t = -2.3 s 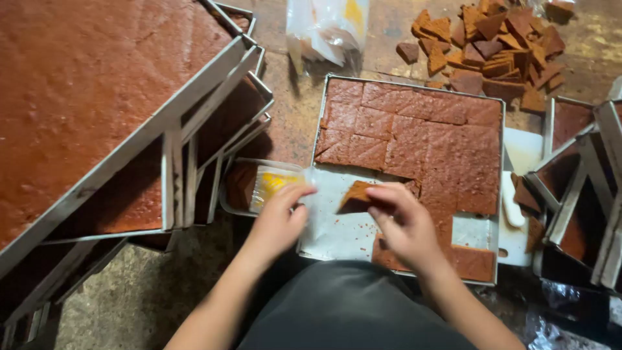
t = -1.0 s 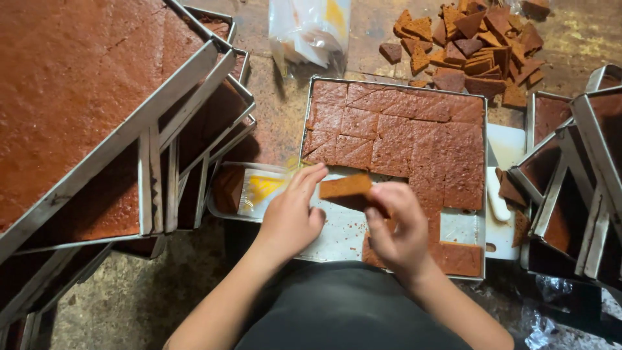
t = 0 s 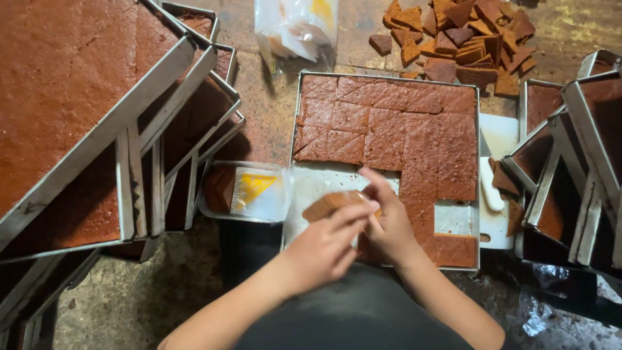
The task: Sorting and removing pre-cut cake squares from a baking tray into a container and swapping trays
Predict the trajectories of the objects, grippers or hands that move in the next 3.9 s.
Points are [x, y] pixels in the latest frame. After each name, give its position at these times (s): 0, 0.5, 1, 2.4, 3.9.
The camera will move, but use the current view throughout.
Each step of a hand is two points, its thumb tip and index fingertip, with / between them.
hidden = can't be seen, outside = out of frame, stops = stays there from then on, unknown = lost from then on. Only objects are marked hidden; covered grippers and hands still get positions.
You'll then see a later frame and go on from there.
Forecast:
triangular cake slice: [379, 224] [379, 224] [378, 184] hidden hidden
clear plastic wrapper: [335, 206] [440, 133] hidden hidden hidden
left hand: [353, 245]/[372, 220] [289, 200]/[298, 190] [275, 206]/[274, 200] [268, 203]/[271, 207] [276, 211]/[281, 202]
right hand: [366, 204]/[363, 173] [448, 176]/[457, 152] [376, 202]/[387, 175] [406, 232]/[412, 221] [365, 218]/[360, 199]

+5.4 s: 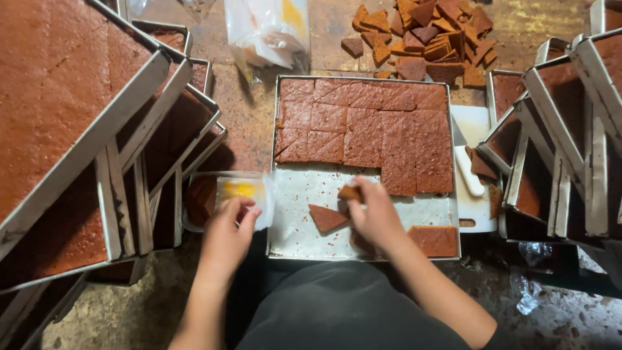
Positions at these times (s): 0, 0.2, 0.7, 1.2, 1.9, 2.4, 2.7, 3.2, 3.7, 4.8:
triangular cake slice: [350, 193] [324, 202] [424, 130] hidden hidden hidden hidden hidden hidden hidden
triangular cake slice: [327, 218] [327, 218] [327, 218] [315, 215] [304, 241] [320, 208] [307, 203] hidden hidden hidden
triangular cake slice: hidden hidden hidden hidden hidden hidden hidden [387, 176] [354, 188] hidden
triangular cake slice: hidden hidden hidden hidden hidden hidden hidden hidden [344, 202] [347, 189]
clear plastic wrapper: [251, 197] [278, 193] [424, 128] hidden hidden hidden hidden hidden hidden hidden
clear plastic wrapper: hidden hidden hidden [247, 201] [264, 200] [298, 192] [323, 206] hidden hidden hidden
left hand: [256, 213]/[253, 206] [266, 219]/[278, 199] [276, 203]/[279, 193] [247, 208]/[249, 204] [258, 213]/[266, 189] [301, 214]/[315, 182] [318, 242]/[335, 203] [262, 213]/[261, 208] [273, 209]/[280, 198] [246, 200]/[243, 198]
right hand: [351, 203]/[354, 182] [351, 219]/[330, 200] [389, 185]/[378, 178] [328, 234]/[321, 214] [313, 255]/[292, 224] [317, 216]/[313, 203] [337, 214]/[323, 196] [392, 194]/[378, 181] [366, 201]/[368, 195] [343, 203]/[343, 174]

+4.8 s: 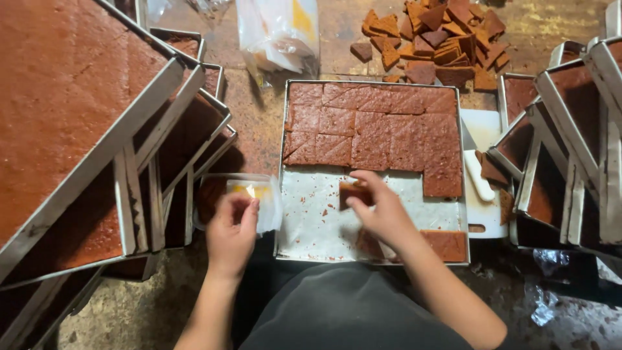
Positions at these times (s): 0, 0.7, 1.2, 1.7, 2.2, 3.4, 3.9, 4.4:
triangular cake slice: [367, 243] [367, 243] [369, 230] [358, 198] hidden hidden hidden hidden
oblong cake piece: [443, 246] [443, 246] [443, 246] [443, 246] [431, 250] [341, 220] [341, 220] [334, 216]
clear plastic wrapper: [257, 201] [445, 53] hidden hidden hidden hidden hidden hidden
left hand: [254, 202]/[251, 200] [274, 210]/[272, 197] [274, 219]/[272, 215] [343, 252]/[361, 227] [311, 247]/[322, 221] unknown
right hand: [350, 206]/[350, 177] [416, 170]/[443, 124] [359, 225]/[358, 222] [358, 216]/[355, 204] [444, 271]/[450, 244] [425, 241]/[407, 226] [409, 243]/[399, 227] [343, 249]/[342, 201]

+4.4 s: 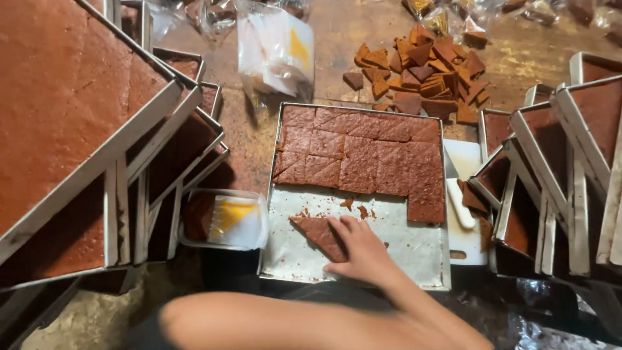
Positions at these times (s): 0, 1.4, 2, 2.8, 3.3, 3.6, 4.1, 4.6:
triangular cake slice: hidden hidden [315, 222] [298, 226] hidden hidden hidden hidden
triangular cake slice: hidden [306, 204] [306, 204] [306, 204] [306, 204] [311, 200] [341, 212] [314, 212]
clear plastic wrapper: hidden hidden hidden hidden [248, 215] [214, 190] [243, 219] [243, 218]
right hand: [329, 270]/[330, 221] [327, 244]/[317, 220] [312, 244]/[322, 223] [320, 243]/[306, 228] [357, 199]/[345, 179] [316, 224]/[304, 208] [348, 219]/[353, 206] [336, 222]/[334, 206]

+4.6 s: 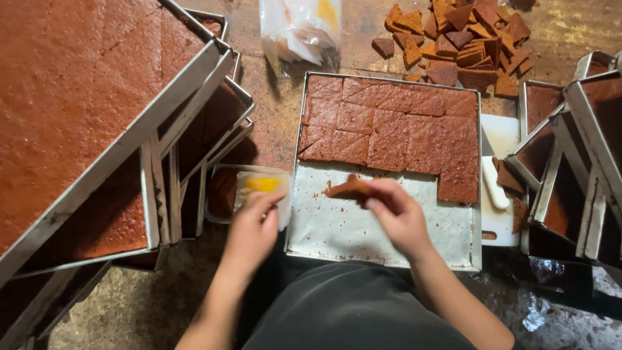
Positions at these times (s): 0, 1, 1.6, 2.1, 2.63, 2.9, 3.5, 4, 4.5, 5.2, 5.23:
triangular cake slice: hidden hidden [361, 180] [361, 180] [352, 181] [346, 189] [338, 192] hidden hidden hidden hidden
triangular cake slice: hidden [309, 174] [354, 209] [365, 217] [325, 209] [325, 209] [325, 209] [325, 209] [334, 190] [319, 210] [317, 211]
clear plastic wrapper: hidden hidden hidden hidden hidden hidden hidden [269, 190] [265, 191] [309, 204] [309, 205]
left hand: [277, 209]/[283, 196] [277, 215]/[280, 209] [303, 214]/[319, 186] [303, 223]/[319, 192] [307, 219]/[318, 190] [281, 209]/[285, 175] [341, 225]/[355, 192] [292, 215]/[289, 209] [280, 211]/[288, 200] [303, 215]/[319, 182] [304, 215]/[321, 184]
right hand: [367, 200]/[365, 183] [312, 196]/[306, 163] [368, 199]/[362, 191] [359, 232]/[358, 205] [356, 202]/[353, 184] [343, 208]/[350, 182] [352, 216]/[350, 191] [369, 177]/[378, 153] [357, 197]/[342, 179] [337, 225]/[328, 213] [332, 226]/[323, 212]

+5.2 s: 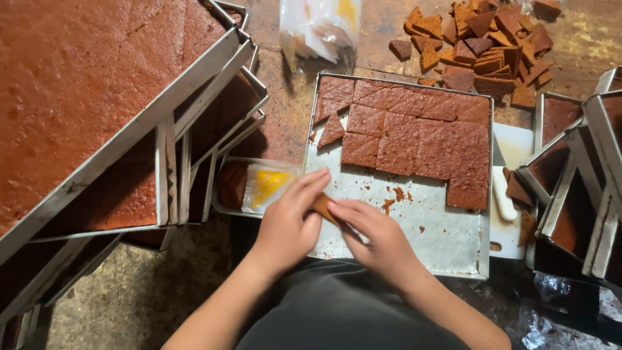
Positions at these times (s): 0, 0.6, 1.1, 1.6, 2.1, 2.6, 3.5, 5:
triangular cake slice: hidden [351, 159] [349, 187] hidden hidden hidden hidden hidden
triangular cake slice: hidden hidden hidden [362, 188] [382, 171] [392, 158] hidden hidden
triangular cake slice: hidden hidden hidden hidden hidden hidden [394, 179] [348, 196]
clear plastic wrapper: hidden [277, 187] [287, 186] [457, 63] hidden hidden hidden hidden
clear plastic wrapper: hidden hidden hidden [275, 185] [274, 189] [394, 153] hidden hidden
left hand: [313, 210]/[332, 181] [296, 213]/[294, 209] [305, 212]/[321, 188] [302, 203]/[303, 192] [286, 207]/[285, 198] [312, 209]/[325, 199] [341, 218]/[360, 191] [347, 234]/[369, 210]
right hand: [340, 223]/[331, 209] [350, 168]/[343, 143] [361, 207]/[348, 185] [435, 173]/[430, 153] [373, 183]/[380, 158] [401, 167]/[387, 157] [355, 212]/[347, 205] [360, 215]/[346, 186]

